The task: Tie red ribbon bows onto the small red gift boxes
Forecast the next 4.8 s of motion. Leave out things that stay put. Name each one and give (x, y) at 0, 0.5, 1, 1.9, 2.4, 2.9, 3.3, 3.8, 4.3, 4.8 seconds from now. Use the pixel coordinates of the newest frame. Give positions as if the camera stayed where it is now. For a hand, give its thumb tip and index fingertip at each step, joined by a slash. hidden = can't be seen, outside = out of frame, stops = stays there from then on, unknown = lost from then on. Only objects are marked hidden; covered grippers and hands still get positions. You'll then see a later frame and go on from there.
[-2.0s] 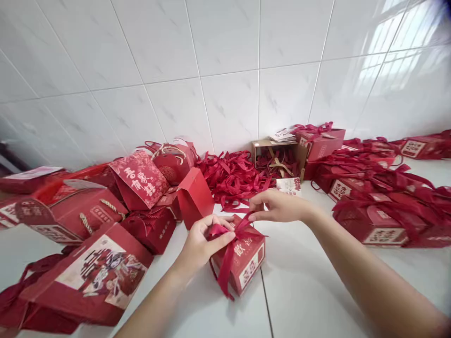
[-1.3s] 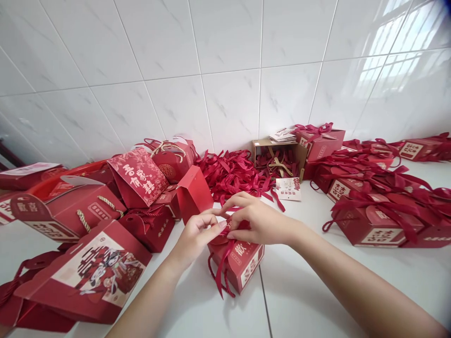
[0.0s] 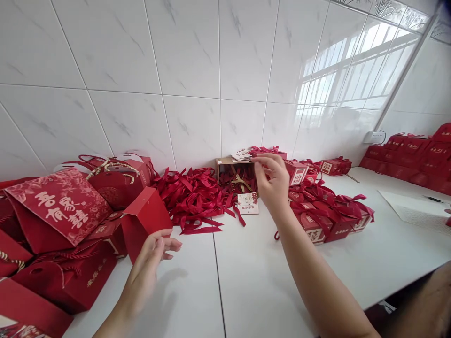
plain red tapered gift box: (147, 219) (147, 219) (170, 244) (171, 252) (175, 244) (169, 259) (169, 264) (169, 264) (170, 261) (175, 257)
white printed wedding card: (247, 203) (247, 203) (247, 203) (247, 203) (248, 171) (176, 225) (164, 250) (165, 251) (166, 248) (172, 248)
left hand: (162, 237)/(172, 235) (148, 233)/(88, 223) (158, 240)/(154, 232) (159, 244)/(156, 239) (160, 242)/(156, 237) (164, 249)/(156, 232) (167, 250)/(160, 242) (163, 254)/(159, 243) (165, 252)/(158, 243) (166, 250)/(163, 251)
right hand: (258, 163)/(250, 161) (241, 216)/(238, 220) (211, 215)/(207, 196) (223, 190)/(227, 194) (255, 164)/(256, 164) (196, 206)/(188, 195) (173, 231)/(172, 243) (177, 246)/(172, 247) (179, 246)/(172, 245) (175, 249)/(176, 246)

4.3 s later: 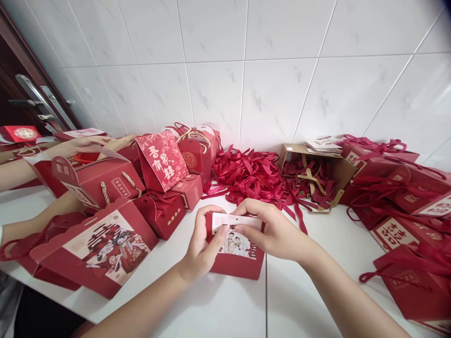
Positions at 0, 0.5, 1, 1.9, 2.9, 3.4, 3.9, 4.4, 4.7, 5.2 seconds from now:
plain red tapered gift box: (236, 250) (237, 251) (236, 249) (235, 249) (234, 260) (235, 266) (236, 267) (236, 267) (236, 272) (237, 275)
white printed wedding card: (236, 236) (242, 237) (244, 237) (239, 237) (226, 252) (227, 258) (227, 258) (223, 260) (224, 266) (227, 268)
dark red handle strap: hidden hidden hidden (313, 189) (237, 214) (233, 219) (264, 224) (259, 230) (263, 237) (262, 241)
left hand: (225, 226)/(220, 214) (226, 224)/(222, 222) (230, 222)/(222, 223) (227, 224)/(221, 221) (229, 233)/(228, 225) (231, 237)/(230, 228) (231, 236)/(230, 228) (232, 237)/(233, 216) (233, 241)/(237, 218) (234, 245)/(235, 231)
right hand: (240, 227)/(234, 224) (237, 231)/(238, 227) (325, 195)/(318, 190) (313, 184)/(311, 182) (242, 222)/(238, 212) (239, 227)/(233, 204) (252, 201)/(253, 195) (247, 226)/(244, 218) (243, 231)/(245, 228) (238, 238)/(237, 241)

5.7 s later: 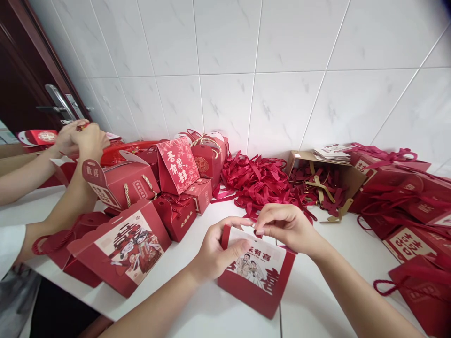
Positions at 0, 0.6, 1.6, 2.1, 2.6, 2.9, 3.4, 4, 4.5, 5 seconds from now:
plain red tapered gift box: (255, 274) (244, 256) (247, 254) (320, 236) (332, 209) (331, 203) (333, 204) (331, 212) (346, 207) (363, 207)
white printed wedding card: (256, 262) (247, 241) (250, 236) (313, 226) (337, 229) (333, 213) (333, 214) (329, 218) (337, 217) (357, 213)
dark red handle strap: (271, 233) (241, 245) (238, 232) (262, 187) (326, 248) (336, 258) (329, 242) (329, 262) (336, 251) (371, 254)
left hand: (250, 244)/(249, 229) (241, 227)/(237, 230) (250, 237)/(236, 218) (247, 183)/(244, 184) (301, 226)/(385, 234) (331, 238)/(394, 246) (336, 224)/(364, 221) (322, 240)/(383, 260) (323, 229)/(389, 210) (335, 227)/(386, 208)
right hand: (258, 231)/(256, 234) (257, 226)/(248, 234) (251, 216)/(262, 225) (319, 208)/(331, 220) (359, 253)/(367, 265) (365, 245)/(377, 256) (365, 243)/(369, 256) (356, 244)/(366, 248) (356, 246)/(372, 240) (391, 238)/(417, 234)

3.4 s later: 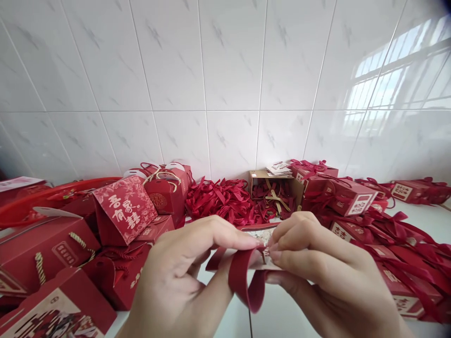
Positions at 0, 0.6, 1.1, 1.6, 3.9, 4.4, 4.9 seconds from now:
plain red tapered gift box: (257, 237) (256, 245) (258, 242) (265, 241) outside stops
white printed wedding card: (261, 244) (255, 247) (250, 246) (257, 241) (442, 176) stops
dark red handle strap: (245, 280) (245, 301) (249, 288) (263, 285) hidden hidden hidden
left hand: (251, 260)/(260, 257) (244, 278)/(269, 289) (245, 266)/(267, 247) (249, 263)/(262, 247) unknown
right hand: (276, 269)/(272, 283) (269, 273)/(271, 276) (272, 273)/(270, 269) (284, 262)/(284, 261) (318, 177)/(311, 163) (312, 180)/(307, 167) (310, 182)/(306, 168)

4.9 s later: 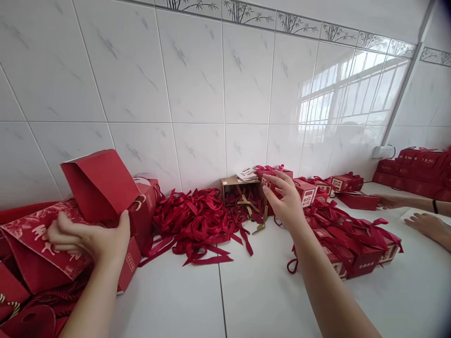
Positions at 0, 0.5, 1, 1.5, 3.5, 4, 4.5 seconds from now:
plain red tapered gift box: (101, 186) (98, 179) (242, 225) (213, 251) hidden hidden (17, 262)
white printed wedding card: hidden hidden hidden hidden (244, 174) (242, 173) (222, 166)
left hand: (135, 213)/(69, 210) (132, 201)/(61, 195) (230, 257)/(214, 196) (207, 209)/(204, 209) unknown
right hand: (264, 187)/(262, 176) (260, 189)/(258, 181) (255, 190)/(269, 167) (223, 212)/(232, 209) (245, 195)/(241, 186) (240, 176)/(244, 172) (227, 178)/(237, 159)

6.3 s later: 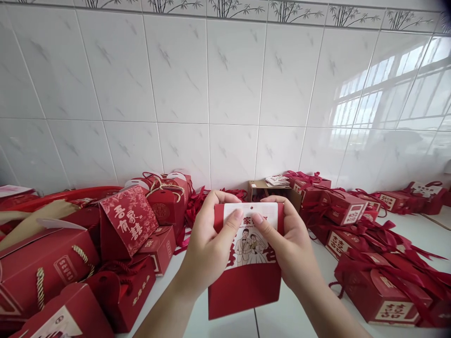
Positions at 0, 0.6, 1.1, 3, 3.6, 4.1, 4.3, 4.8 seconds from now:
plain red tapered gift box: (245, 261) (248, 258) (251, 258) hidden (223, 274) (269, 283) (271, 281) (278, 285)
white printed wedding card: (248, 236) (251, 233) (254, 231) hidden (228, 271) (286, 280) (288, 277) (295, 282)
dark red handle strap: hidden hidden hidden (275, 221) (273, 226) (314, 232) (342, 247) (366, 258)
right hand: (257, 215)/(263, 207) (260, 210)/(266, 210) (259, 208)/(266, 208) (276, 216)/(276, 214) (275, 206)/(265, 207) (283, 217)/(288, 217) (289, 221)/(298, 220) (288, 229)/(291, 229)

